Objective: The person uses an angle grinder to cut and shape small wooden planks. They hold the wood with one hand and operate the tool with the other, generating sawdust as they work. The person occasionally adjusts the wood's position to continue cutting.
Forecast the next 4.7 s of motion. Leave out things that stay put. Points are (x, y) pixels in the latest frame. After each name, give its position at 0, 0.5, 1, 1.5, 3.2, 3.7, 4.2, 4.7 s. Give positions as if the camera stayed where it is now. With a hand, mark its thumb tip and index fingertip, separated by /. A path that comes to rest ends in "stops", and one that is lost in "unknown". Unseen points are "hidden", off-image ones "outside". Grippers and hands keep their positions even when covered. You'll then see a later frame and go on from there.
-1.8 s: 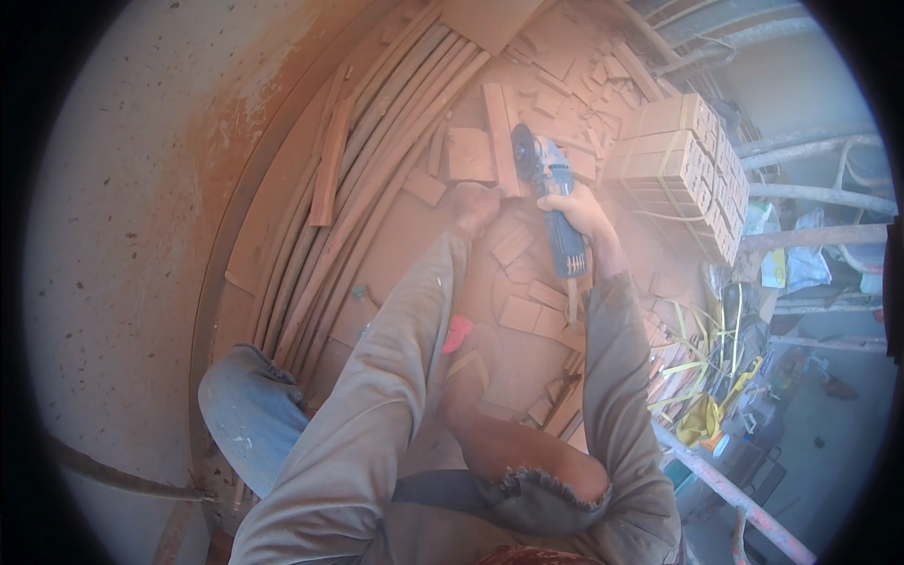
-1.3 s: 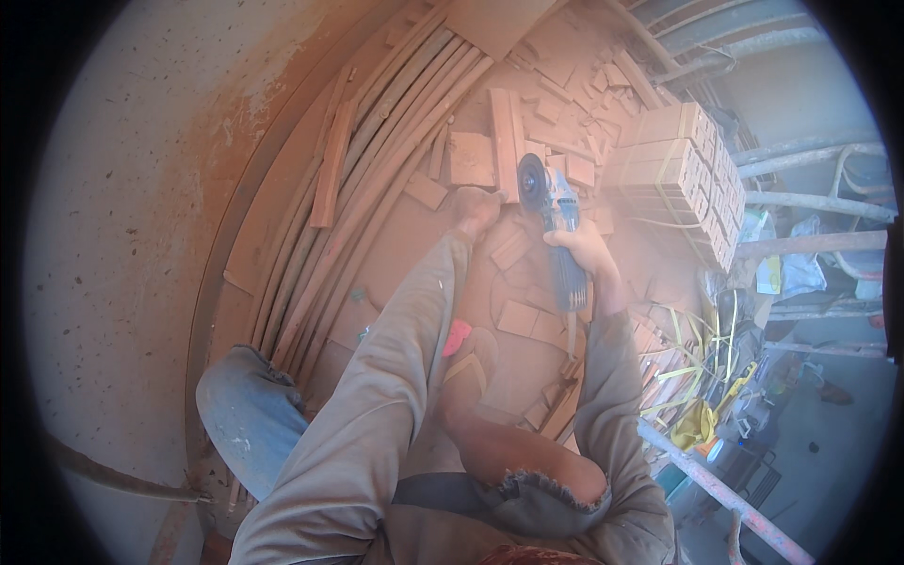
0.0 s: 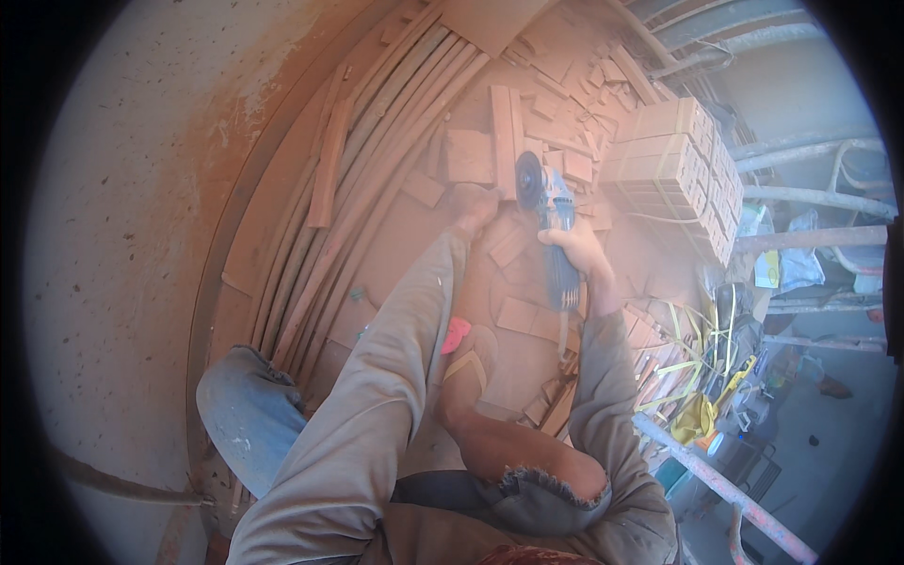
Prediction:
blue angle grinder: (554, 223) (553, 237) (552, 231) (552, 244) (553, 239) (565, 218) (587, 238) (615, 275)
reddish-brown plank: (501, 141) (502, 141) (500, 141) (501, 141) (497, 142) (490, 144) (471, 185) (507, 149)
narrow reddish offcut strip: (517, 133) (518, 138) (519, 137) (521, 142) (523, 141) (628, 170) stops
left hand: (500, 191)/(489, 204) (504, 192)/(486, 203) (502, 192)/(484, 203) (504, 192)/(486, 201) (499, 192)/(491, 204) (478, 185)/(484, 195) (440, 227)/(447, 229) (493, 176)/(489, 193)
right hand: (543, 234)/(545, 220) (546, 248)/(546, 236) (542, 241)/(543, 226) (544, 255)/(543, 239) (543, 249)/(545, 234) (553, 230)/(556, 219) (574, 246)/(578, 236) (602, 281)/(605, 275)

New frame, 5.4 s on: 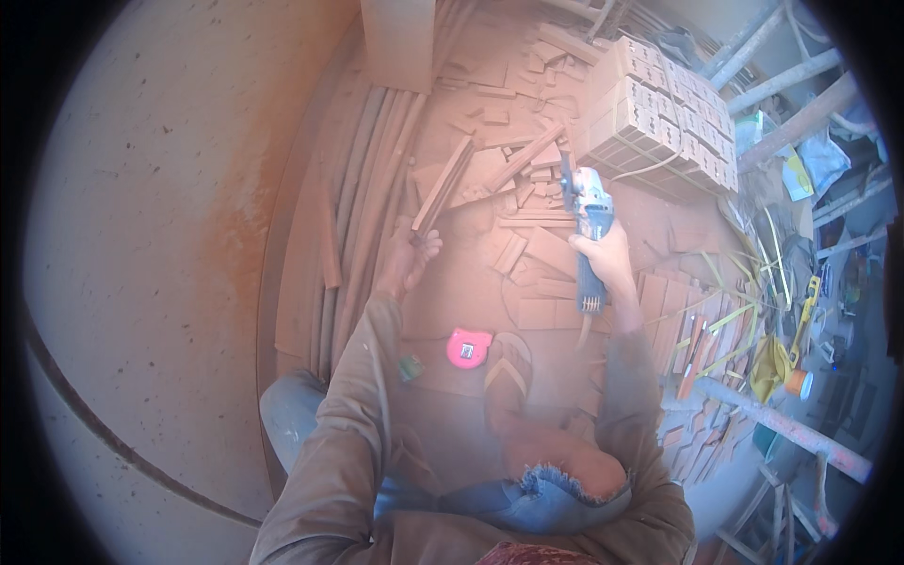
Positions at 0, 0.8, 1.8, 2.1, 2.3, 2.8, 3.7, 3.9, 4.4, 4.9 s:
blue angle grinder: (592, 226) (518, 164) (513, 159) (504, 163) (497, 175) (508, 161) (574, 176) (594, 193) (624, 218) (591, 209)
reddish-brown plank: (444, 186) (427, 178) (429, 191) (428, 191) (426, 196) (424, 198) (445, 208) (459, 206) (463, 203) (452, 224)
left hand: (413, 217)/(425, 219) (399, 205)/(406, 208) (410, 228)/(405, 220) (408, 228)/(404, 220) (407, 232)/(403, 223) (405, 235)/(400, 226) (468, 253)/(457, 254) (493, 245)/(483, 241) (424, 207)/(419, 189) (418, 248)/(410, 247)
right hand: (576, 237)/(590, 220) (524, 193)/(541, 157) (524, 168)/(526, 144) (516, 182)/(519, 148) (510, 184)/(512, 155) (522, 175)/(525, 145) (559, 189)/(590, 168) (576, 204)/(603, 189) (608, 227)/(629, 215) (580, 224)/(601, 203)

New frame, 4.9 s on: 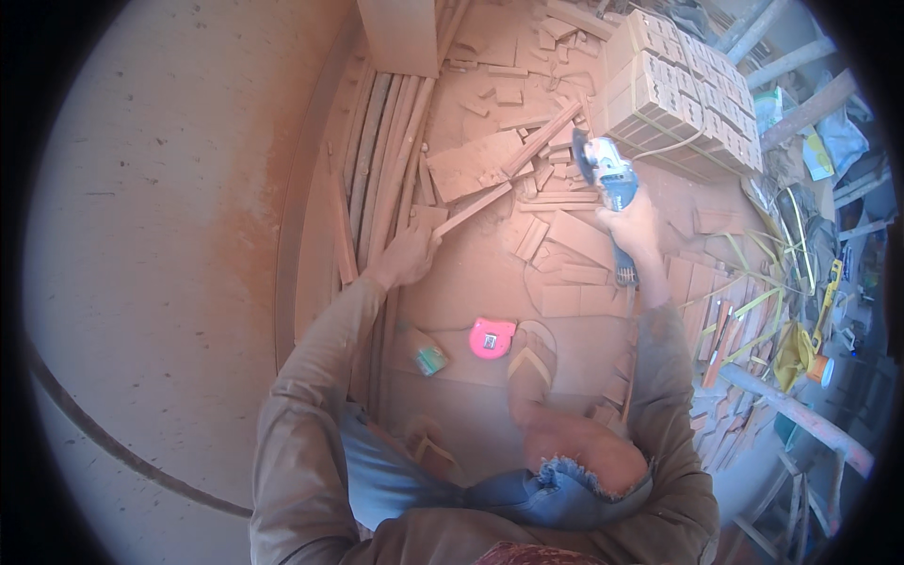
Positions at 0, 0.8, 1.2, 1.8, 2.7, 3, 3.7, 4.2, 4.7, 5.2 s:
blue angle grinder: (614, 191) (509, 162) (507, 162) (512, 160) (508, 163) (516, 160) (514, 163) (535, 159) (539, 166) (533, 179)
reddish-brown plank: (470, 210) (426, 179) (422, 182) (424, 184) (423, 186) (426, 185) (428, 188) (334, 221) stops
left hand: (437, 236)/(428, 235) (401, 218)/(389, 218) (399, 218)/(386, 220) (399, 220)/(388, 222) (398, 221)/(387, 222) (399, 222)/(387, 222) (406, 227)/(396, 226) (355, 252)/(355, 254) (352, 250)/(344, 259) (351, 255)/(336, 252)
right hand: (603, 207)/(624, 184) (528, 183)/(529, 148) (525, 180)/(525, 144) (525, 179)/(528, 141) (526, 181)/(527, 149) (530, 178)/(532, 146) (527, 185)/(534, 147) (534, 184)/(554, 151) (534, 187)/(550, 154) (518, 194)/(529, 179)

